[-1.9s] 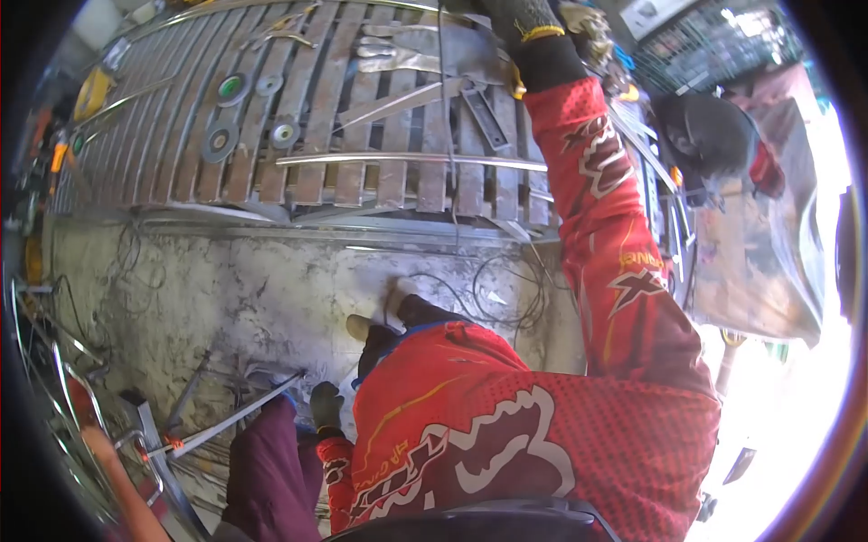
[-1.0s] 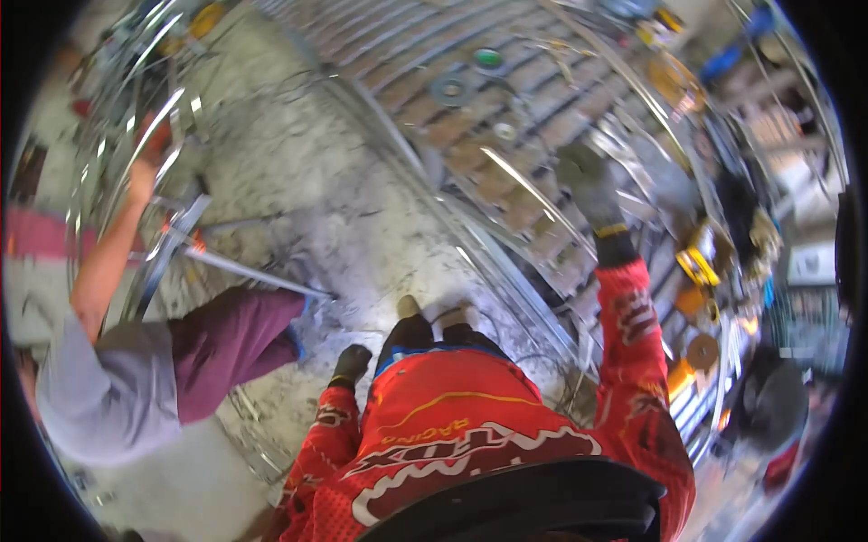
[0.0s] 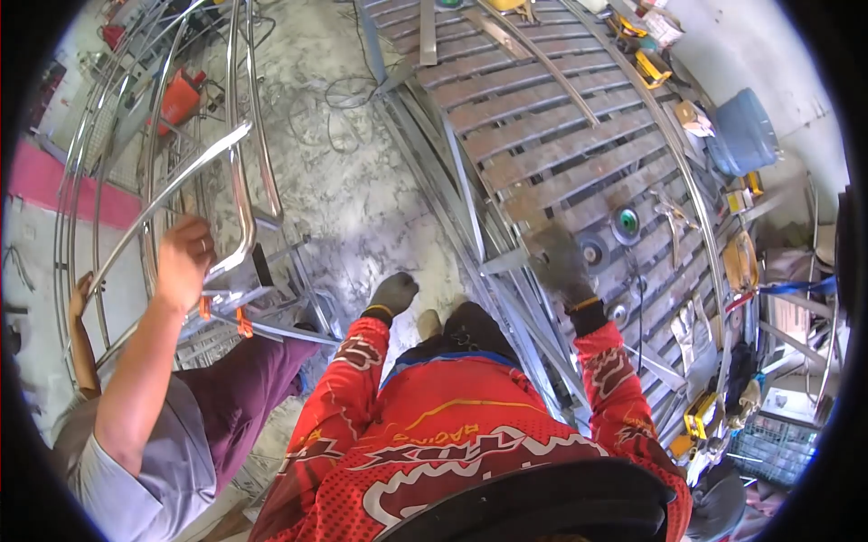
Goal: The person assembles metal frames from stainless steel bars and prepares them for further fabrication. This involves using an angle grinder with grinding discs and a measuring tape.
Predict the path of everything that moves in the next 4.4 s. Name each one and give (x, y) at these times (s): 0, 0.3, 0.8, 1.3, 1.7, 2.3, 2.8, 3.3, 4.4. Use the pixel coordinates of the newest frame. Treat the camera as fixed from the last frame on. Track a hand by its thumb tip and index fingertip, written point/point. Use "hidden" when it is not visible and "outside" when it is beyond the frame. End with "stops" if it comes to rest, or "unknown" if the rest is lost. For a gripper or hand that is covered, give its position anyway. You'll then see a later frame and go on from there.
white extension socket with black cord: hidden hidden hidden (257, 85) (257, 85) (257, 85) (257, 85) (257, 85) (276, 46)
left hand: (417, 286)/(412, 283) (426, 234)/(421, 233) (380, 151)/(379, 154) (348, 118)/(349, 119) (341, 73)/(342, 79) (367, 67)/(367, 74) (373, 76)/(373, 80) (387, 113)/(388, 117) (374, 106)/(373, 108)
right hand: (534, 252)/(535, 234) (555, 211)/(555, 198) (528, 78)/(527, 69) outside outside outside outside outside outside

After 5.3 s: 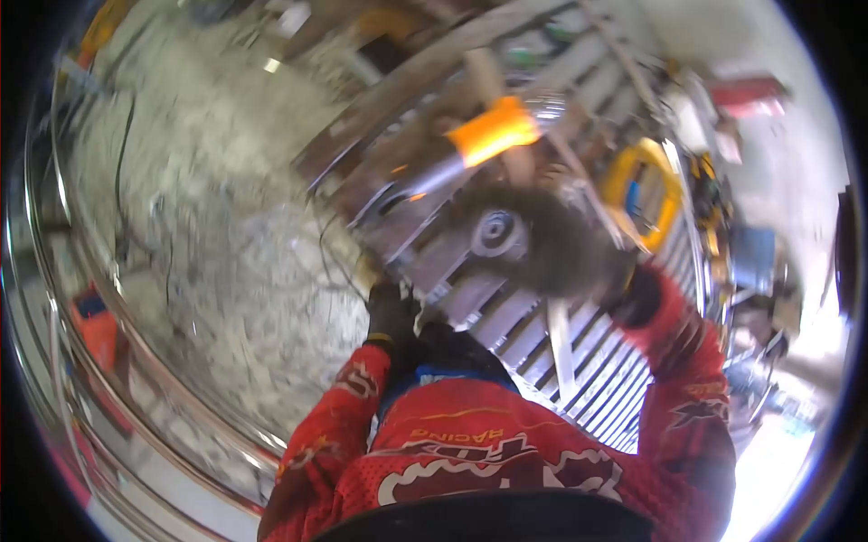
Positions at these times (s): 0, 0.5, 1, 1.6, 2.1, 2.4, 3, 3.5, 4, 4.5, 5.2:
white extension socket with black cord: hidden hidden hidden hidden hidden (526, 423) (523, 419) (533, 411) (541, 405) (552, 434) (530, 417)
left hand: (418, 306)/(411, 295) (432, 348)/(427, 345) (519, 377)/(509, 385) (498, 376)/(497, 386) (509, 400)/(504, 398) (522, 413)/(515, 411) (556, 413)/(547, 412) (562, 399)/(553, 397) (552, 392)/(541, 389) (524, 402)/(517, 405) (508, 403)/(496, 397)
right hand: (474, 257)/(452, 221) (567, 441)/(547, 426) (520, 420)/(507, 404) (481, 430)/(472, 411) (471, 440)/(465, 427) (488, 437)/(485, 418) (517, 422)/(520, 408) (533, 394)/(522, 386) (538, 399)/(534, 395) (550, 428)/(548, 427) (522, 416)/(519, 418)

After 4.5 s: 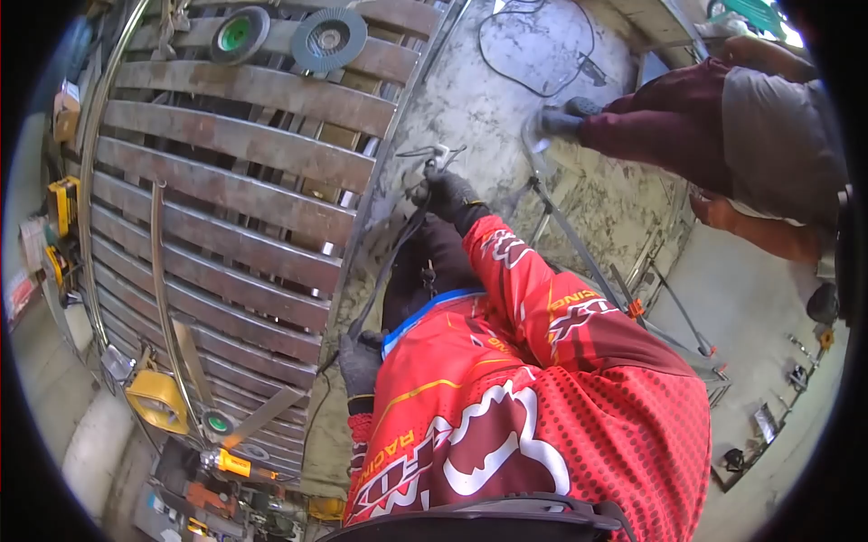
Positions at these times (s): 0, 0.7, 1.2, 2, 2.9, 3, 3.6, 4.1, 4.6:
white extension socket with black cord: (441, 156) (430, 172) hidden hidden hidden hidden hidden hidden hidden
left hand: (346, 335)/(360, 323) (354, 348)/(358, 345) (374, 341)/(373, 332) (262, 328)/(227, 318) (252, 324)/(225, 318) (253, 322)/(225, 317) (254, 321)/(225, 313) stops
right hand: (428, 169)/(427, 171) (425, 199)/(434, 193) (404, 208)/(409, 207) (303, 172)/(292, 151) (304, 199)/(277, 180) (303, 199)/(276, 180) (297, 199)/(275, 177) (299, 198)/(278, 175) (306, 197)/(277, 172)

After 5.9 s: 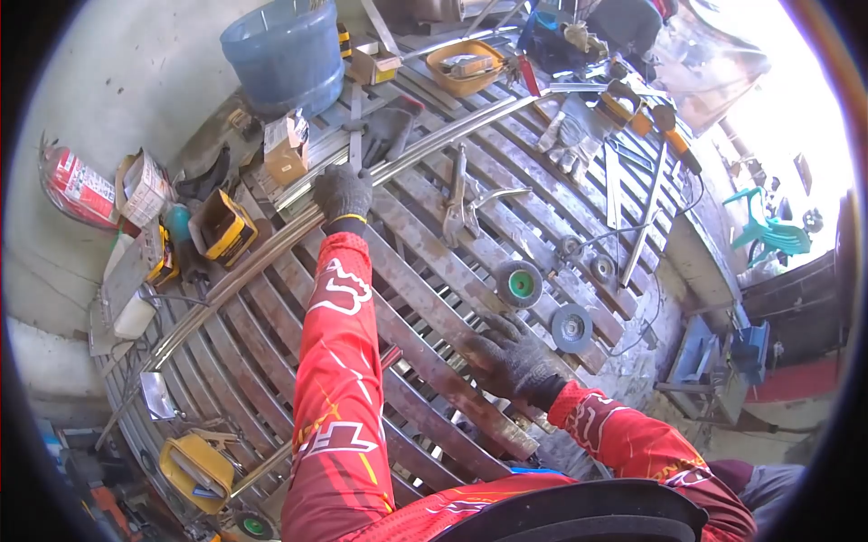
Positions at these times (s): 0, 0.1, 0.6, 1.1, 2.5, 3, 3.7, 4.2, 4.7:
flat steel bar: (355, 129) (358, 136) (347, 175) (367, 204) (400, 208) stops
dark work glove with red cuff: (388, 127) (388, 127) (395, 132) (410, 134) (454, 192) stops
left hand: (361, 171)/(345, 175) (354, 177)/(340, 178) (326, 220)/(315, 213) (341, 258)/(331, 253) (321, 164)/(317, 166) (332, 172)/(324, 174) (334, 178)/(324, 175) (330, 176)/(326, 172) (337, 174)/(327, 174)

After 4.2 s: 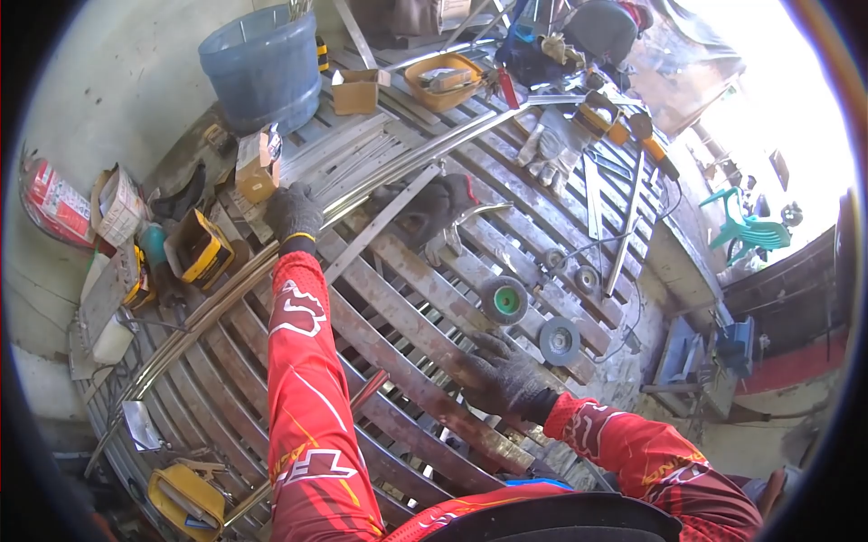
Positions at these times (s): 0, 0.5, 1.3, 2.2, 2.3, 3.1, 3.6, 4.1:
left hand: (308, 194)/(304, 190) (315, 193)/(305, 193) (338, 203)/(330, 204) (406, 308)/(404, 276) (405, 307)/(404, 275) (389, 292)/(381, 265) (550, 427)/(538, 400) (548, 414)/(550, 381)
right hand: (470, 390)/(459, 356) (471, 388)/(459, 355) (477, 391)/(475, 355) (473, 372)/(472, 354) (525, 365)/(528, 350) (553, 438)/(551, 432) (573, 419)/(570, 417) (622, 331)/(618, 331)

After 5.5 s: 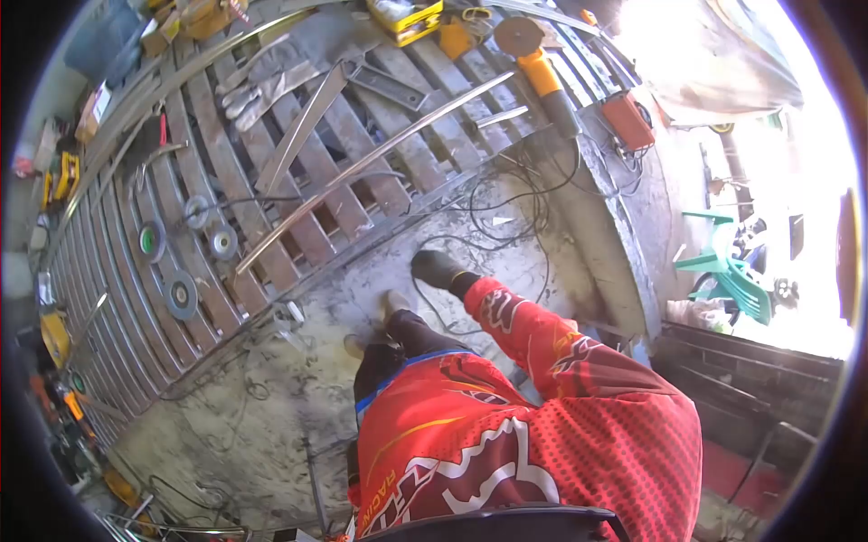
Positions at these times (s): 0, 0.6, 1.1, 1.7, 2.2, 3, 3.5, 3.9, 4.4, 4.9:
white extension socket with black cord: (294, 312) (294, 312) (294, 312) (294, 312) (294, 312) (294, 312) (294, 312) (292, 308) (290, 300) (274, 309)
black power cord with plug: (190, 215) (190, 215) (202, 254) (229, 317) (284, 408) (324, 475) (293, 383) (287, 360) (278, 329) (271, 320)
left hand: (344, 423)/(327, 415) (327, 371)/(320, 365) (350, 433)/(347, 432) (309, 387)/(311, 364) (263, 447)/(272, 427) (311, 487)/(311, 479) (286, 386)/(288, 383) (284, 373)/(278, 371) (275, 337)/(270, 336) (267, 339)/(265, 338)
right hand: (414, 271)/(416, 268) (456, 287)/(455, 283) (282, 204)/(277, 193) (328, 371)/(311, 365) (363, 394)/(368, 385) (359, 329)/(356, 324) (309, 329)/(309, 323) (284, 333)/(286, 329) (290, 317)/(284, 311) (282, 331)/(266, 323)

